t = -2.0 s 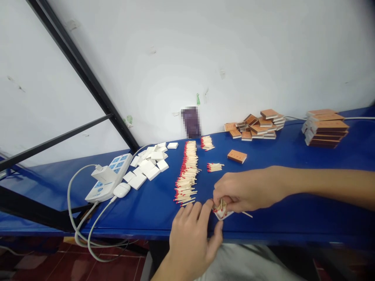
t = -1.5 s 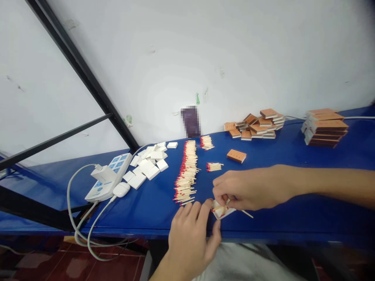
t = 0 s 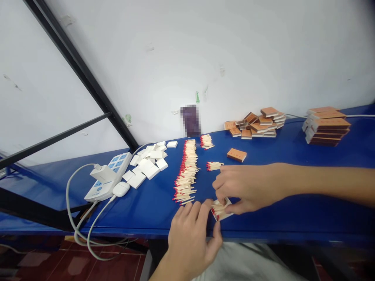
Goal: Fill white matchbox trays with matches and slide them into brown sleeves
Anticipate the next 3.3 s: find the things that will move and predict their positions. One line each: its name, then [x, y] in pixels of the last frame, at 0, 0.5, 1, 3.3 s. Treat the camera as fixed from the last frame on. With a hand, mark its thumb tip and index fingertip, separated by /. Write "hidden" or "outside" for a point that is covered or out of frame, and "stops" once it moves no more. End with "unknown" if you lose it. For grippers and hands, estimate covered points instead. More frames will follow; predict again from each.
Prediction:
right hand: [228, 210]/[233, 210] [221, 216]/[224, 215] [225, 213]/[229, 213] [217, 172]/[214, 173]

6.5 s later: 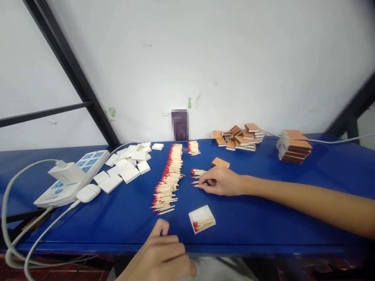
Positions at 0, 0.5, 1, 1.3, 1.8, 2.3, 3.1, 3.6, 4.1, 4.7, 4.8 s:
left hand: [187, 266]/outside [180, 250]/[188, 262] [183, 248]/[192, 251] [184, 249]/[192, 249] [186, 250]/[193, 249] [185, 249]/[194, 248] [186, 250]/[193, 249] [186, 248]/[193, 248] [185, 249]/[193, 249] stops
right hand: [201, 187]/[200, 190] [201, 187]/[196, 188] [201, 187]/[194, 188] [200, 188]/[194, 189] [200, 189]/[193, 187] [199, 189]/[202, 189] [202, 182]/[196, 182] [202, 184]/[197, 187] [203, 184]/[205, 190] [202, 188]/[193, 190] [203, 188]/[194, 191]

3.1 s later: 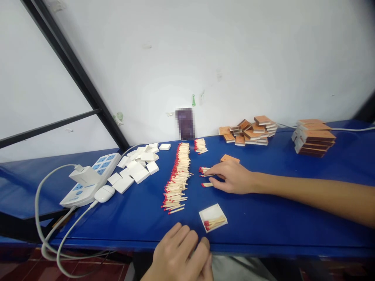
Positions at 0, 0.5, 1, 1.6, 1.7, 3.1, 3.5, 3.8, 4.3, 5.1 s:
right hand: [211, 180]/[205, 180] [212, 181]/[207, 184] [213, 181]/[215, 188] [212, 186]/[203, 188] [212, 186]/[204, 189] [212, 177]/[206, 177] [212, 179]/[207, 182] [211, 176]/[207, 177] [212, 177]/[205, 177] [212, 174]/[207, 170]

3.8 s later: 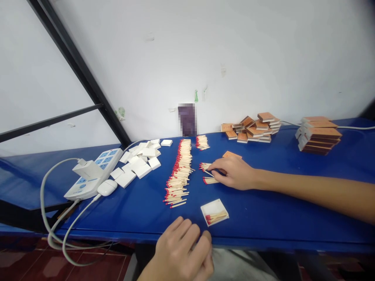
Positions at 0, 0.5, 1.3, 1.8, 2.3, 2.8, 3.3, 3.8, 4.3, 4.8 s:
right hand: [213, 172]/[209, 173] [213, 173]/[206, 173] [214, 170]/[208, 166] [209, 169]/[202, 164] [209, 168]/[203, 166] [211, 165]/[205, 166] [213, 170]/[209, 172] [212, 172]/[214, 176] [213, 172]/[210, 174] [213, 172]/[204, 171]

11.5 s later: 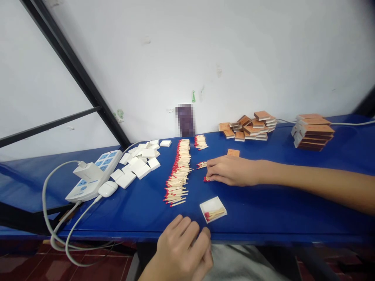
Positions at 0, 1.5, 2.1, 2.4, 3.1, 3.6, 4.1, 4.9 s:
bunch of red-tipped matches: [210, 178] [212, 178] [208, 199] [210, 209] [213, 214] [214, 214] stops
left hand: [201, 238]/[207, 236] [203, 240]/[207, 237] [200, 237]/[207, 230] [205, 228]/[208, 209] [208, 225]/[210, 212] [209, 227]/[213, 213] stops
right hand: [210, 179]/[207, 184] [213, 180]/[216, 183] [210, 201]/[214, 207] [211, 211]/[215, 217] [223, 211]/[230, 219] [220, 215]/[221, 220] [228, 213]/[224, 211] [223, 213]/[225, 222]

